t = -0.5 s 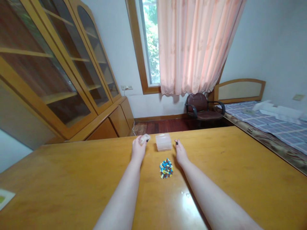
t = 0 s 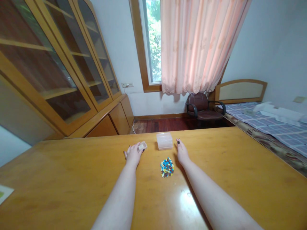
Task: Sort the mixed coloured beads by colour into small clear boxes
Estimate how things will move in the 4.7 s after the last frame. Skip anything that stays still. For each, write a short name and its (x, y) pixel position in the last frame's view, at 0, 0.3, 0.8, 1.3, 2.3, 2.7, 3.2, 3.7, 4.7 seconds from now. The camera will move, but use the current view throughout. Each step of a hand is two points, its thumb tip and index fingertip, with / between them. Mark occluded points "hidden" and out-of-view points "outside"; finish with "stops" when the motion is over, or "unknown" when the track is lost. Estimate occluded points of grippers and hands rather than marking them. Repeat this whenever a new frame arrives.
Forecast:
clear rectangular plastic box: (165, 138) (165, 138) (168, 139) (182, 141) (181, 144) (181, 144) (181, 144) (181, 144) (184, 141)
clear rectangular plastic box: (165, 144) (165, 144) (165, 144) (165, 144) (161, 140) (153, 142) stops
clear rectangular plastic box: (165, 147) (165, 147) (165, 147) (165, 147) (165, 147) (166, 144) (170, 142) stops
left hand: (142, 149)/(139, 143) (155, 146)/(151, 137) (168, 152)/(162, 139) (164, 153)/(163, 141) (160, 148)/(159, 141) (150, 146)/(149, 145) (155, 148)/(153, 143) (161, 153)/(159, 144) (160, 154)/(159, 145)
right hand: (178, 142)/(175, 139) (174, 143)/(174, 137) (176, 142)/(175, 136) (189, 138)/(189, 136) (167, 150)/(168, 140) (163, 156)/(163, 145) (166, 151)/(167, 143) (167, 150)/(168, 143) (177, 144)/(183, 137)

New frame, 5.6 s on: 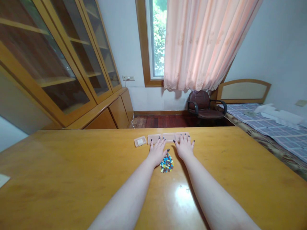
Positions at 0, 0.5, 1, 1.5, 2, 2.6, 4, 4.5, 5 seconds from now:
left hand: (167, 150)/(168, 141) (163, 147)/(161, 139) (162, 147)/(160, 138) unknown
right hand: (176, 140)/(181, 135) (175, 140)/(181, 135) (170, 144)/(173, 136) stops

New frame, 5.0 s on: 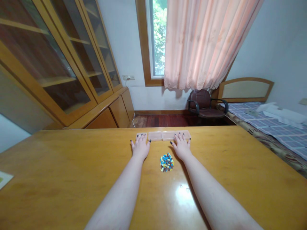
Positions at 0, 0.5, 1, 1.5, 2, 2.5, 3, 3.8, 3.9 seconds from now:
left hand: (149, 141)/(146, 135) (157, 146)/(155, 137) (157, 146)/(155, 137) (156, 146)/(154, 137) (157, 146)/(155, 137) (153, 142)/(148, 134) (149, 141)/(144, 135) unknown

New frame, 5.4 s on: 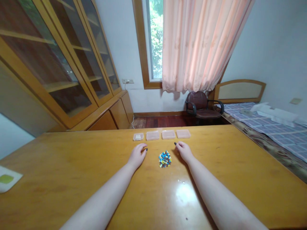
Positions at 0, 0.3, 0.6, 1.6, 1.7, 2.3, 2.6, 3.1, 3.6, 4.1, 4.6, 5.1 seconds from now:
small clear box with white label: (138, 137) (138, 137) (138, 138) (161, 147) (162, 146) (163, 148) (163, 148) (162, 146) (158, 149) (156, 150) (157, 149) (150, 145)
left hand: (146, 150)/(148, 146) (138, 142)/(137, 133) (139, 143)/(141, 136) (161, 151)/(163, 145) (162, 151)/(163, 146) (161, 151)/(163, 147) (161, 150)/(162, 148) (159, 149)/(160, 143) (151, 141)/(154, 143) (151, 143)/(152, 143) (151, 142)/(152, 141) (145, 142)/(145, 140)
right hand: (175, 143)/(178, 149) (174, 144)/(176, 150) (175, 139)/(175, 145) (163, 149)/(162, 148) (163, 148)/(163, 149) (163, 147)/(166, 151) (163, 146)/(166, 152) (166, 143)/(164, 146) (162, 153)/(162, 149) (162, 150)/(162, 152) (162, 149)/(163, 150) (164, 145)/(164, 146)

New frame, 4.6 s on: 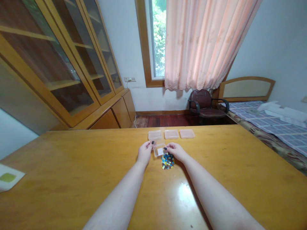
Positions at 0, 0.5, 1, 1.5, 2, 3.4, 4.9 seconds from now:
small clear box with white label: (159, 149) (152, 145) (138, 143) (139, 137) stops
clear rectangular plastic box: (155, 135) (155, 135) (155, 135) (155, 135) (155, 135) (164, 139) (167, 145)
left hand: (154, 142)/(155, 141) (147, 142)/(147, 140) (136, 144)/(134, 143) (148, 148)/(142, 140) (149, 146)/(143, 137) (164, 145)/(163, 135) (166, 144)/(166, 145)
right hand: (164, 149)/(166, 150) (167, 145)/(167, 146) (167, 145)/(167, 146) (167, 145)/(166, 146) (167, 145)/(166, 146) (167, 145)/(167, 139) (170, 141)/(171, 143)

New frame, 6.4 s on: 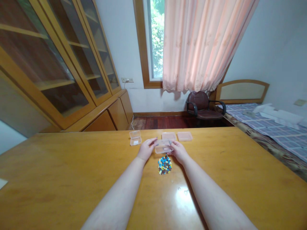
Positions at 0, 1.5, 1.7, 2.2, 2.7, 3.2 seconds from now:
clear rectangular plastic box: (163, 146) (164, 142) (152, 133) stops
left hand: (155, 143)/(157, 140) (164, 149)/(164, 149) (156, 143)/(156, 143) (152, 144)/(153, 144) (158, 148)/(156, 142) (158, 147)/(155, 138)

